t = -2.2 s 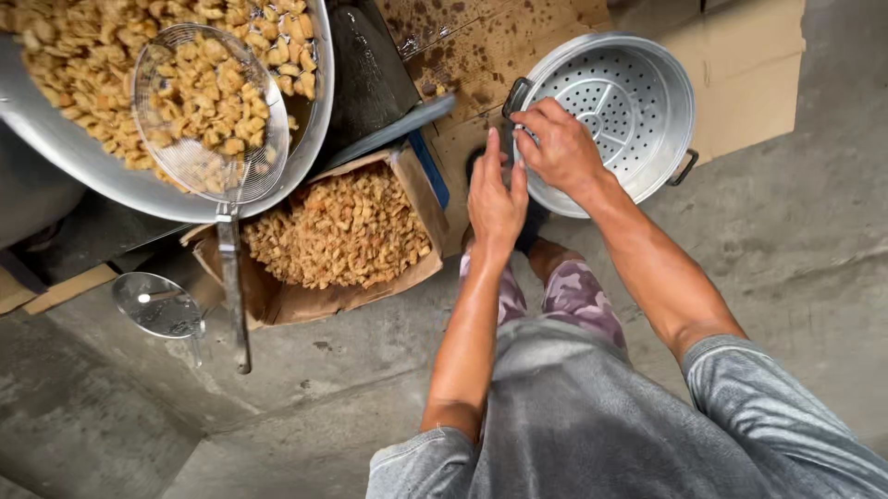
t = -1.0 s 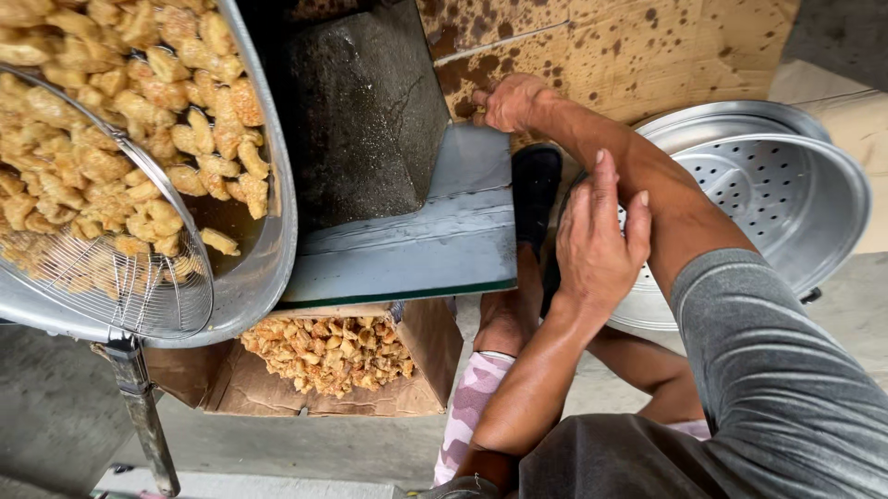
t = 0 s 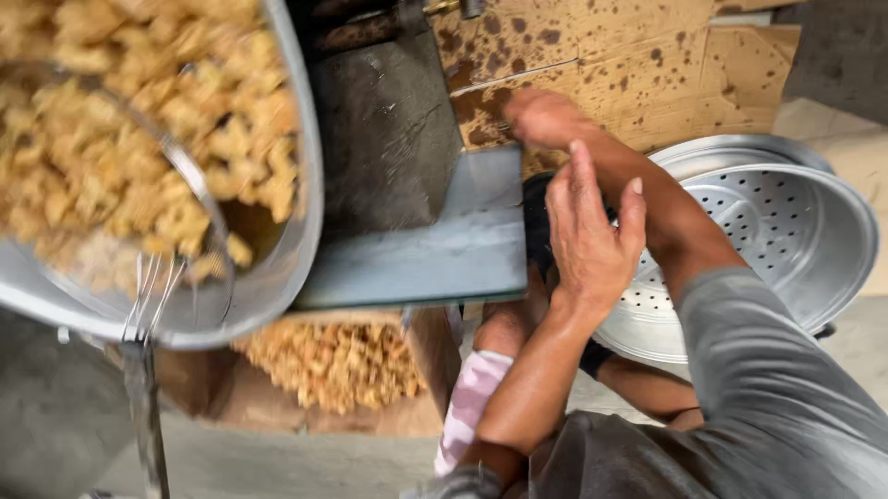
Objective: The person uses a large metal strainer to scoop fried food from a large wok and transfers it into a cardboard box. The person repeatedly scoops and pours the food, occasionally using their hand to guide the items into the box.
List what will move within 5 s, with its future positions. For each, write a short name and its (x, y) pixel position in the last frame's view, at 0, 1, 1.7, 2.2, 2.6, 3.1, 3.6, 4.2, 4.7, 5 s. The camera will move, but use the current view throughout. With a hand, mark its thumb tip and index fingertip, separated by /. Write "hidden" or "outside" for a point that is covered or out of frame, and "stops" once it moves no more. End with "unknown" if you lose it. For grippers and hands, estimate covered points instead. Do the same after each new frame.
large wire strainer with long handle: (139, 319) (139, 319) (200, 413) (183, 355) (138, 313) outside outside outside outside outside
left hand: (643, 189)/(580, 142) (278, 466)/(232, 449) (312, 470)/(309, 436) outside outside outside outside outside outside outside/(12, 479)
right hand: (527, 125)/(520, 108) (326, 395)/(321, 359) (295, 435)/(309, 418) (330, 393)/(346, 381) (306, 374)/(343, 351) outside (197, 389)/(242, 365) outside outside outside

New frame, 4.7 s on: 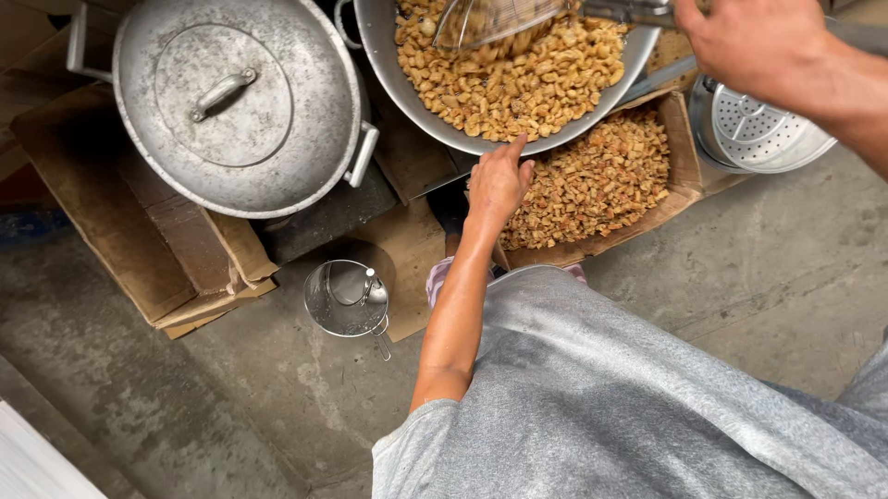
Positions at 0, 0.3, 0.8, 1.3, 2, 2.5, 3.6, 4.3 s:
large wire strainer with long handle: (576, 8) (617, 75) (611, 43) (642, 58) (589, 56) (601, 73) (604, 127) (598, 93)
left hand: (530, 165)/(521, 134) (535, 181)/(529, 150) (538, 189)/(534, 157) (548, 188)/(550, 157) (546, 183)/(548, 151) (540, 175)/(543, 135) (532, 201)/(544, 161) (540, 191)/(545, 148)
right hand: (705, 22)/outside (695, 149)/(697, 137) (633, 139)/(636, 129) (618, 147)/(629, 124) (580, 162)/(583, 155) (586, 150)/(590, 156) (557, 208)/(569, 208) (586, 176)/(597, 178)

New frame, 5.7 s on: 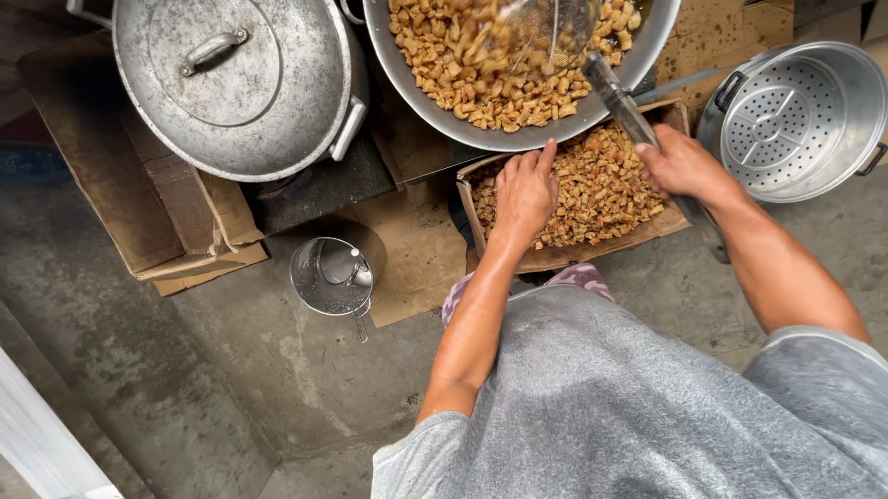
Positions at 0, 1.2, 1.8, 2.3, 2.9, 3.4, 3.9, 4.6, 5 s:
large wire strainer with long handle: (590, 58) outside (622, 57) (618, 23) (615, 89) (548, 107) (537, 106) (510, 177) (508, 204)
left hand: (550, 181)/(547, 142) (579, 155)/(567, 113) (591, 185)/(583, 144) (646, 208)/(603, 159) (637, 222)/(628, 198) (589, 226)/(554, 226) (572, 244)/(548, 248) (556, 311)/(535, 310) (545, 320)/(526, 318)
right hand: (638, 148)/(648, 154) outside (683, 125)/(700, 135) (648, 120)/(658, 117) (616, 162)/(623, 160) (550, 174)/(554, 177) (537, 195)/(542, 198) (522, 271)/(525, 273) (513, 285)/(516, 289)

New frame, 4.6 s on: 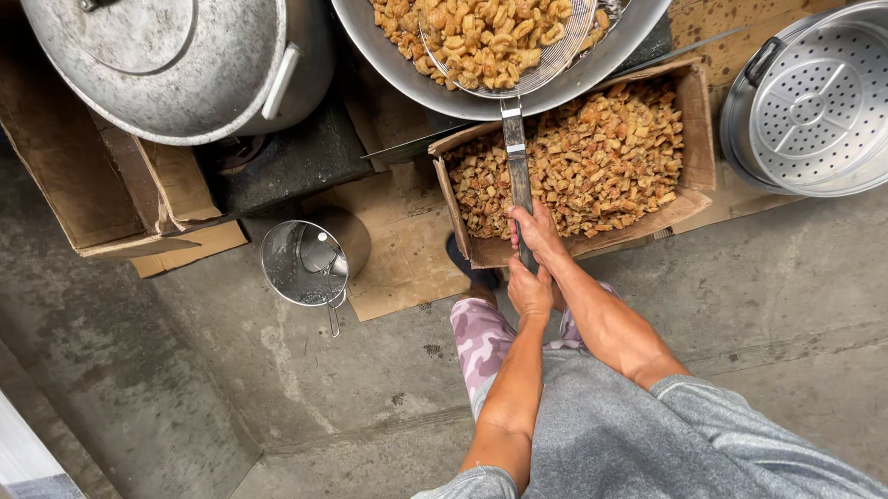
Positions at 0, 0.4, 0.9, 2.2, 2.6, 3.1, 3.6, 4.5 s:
large wire strainer with long handle: (509, 91) (504, 132) (499, 134) (491, 131) (490, 104) (484, 98) (482, 103) (482, 110)
left hand: (545, 262)/(521, 259) (532, 273)/(510, 269) (524, 270)/(516, 265) (508, 195)/(512, 202) (510, 186)/(514, 190) (498, 179)/(491, 184) (495, 185)/(486, 188) (492, 188)/(485, 190)
right hand: (511, 209)/(515, 213) (499, 228)/(502, 233) (490, 236)/(496, 238) (515, 272)/(523, 271) (510, 266)/(518, 261) (489, 264)/(499, 261) (484, 267)/(493, 264) (479, 270)/(485, 269)

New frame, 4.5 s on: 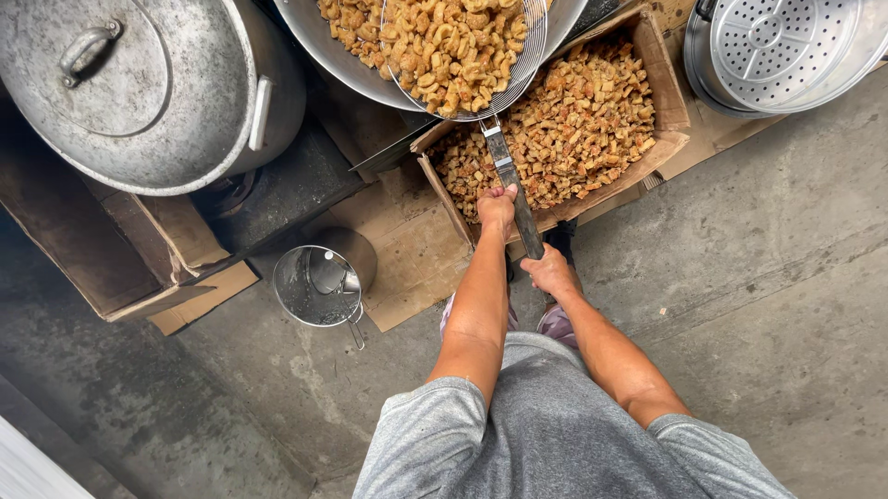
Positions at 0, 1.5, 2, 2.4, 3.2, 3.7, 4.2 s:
large wire strainer with long handle: (487, 114) (488, 110) (477, 117) (468, 116) (475, 118) (475, 120) (488, 131)
left hand: (514, 184)/(507, 189) (511, 181)/(504, 187) (501, 184)/(495, 191) (497, 182)/(491, 191) (498, 184)/(489, 197) (498, 188)/(491, 197) (507, 195)/(498, 201)

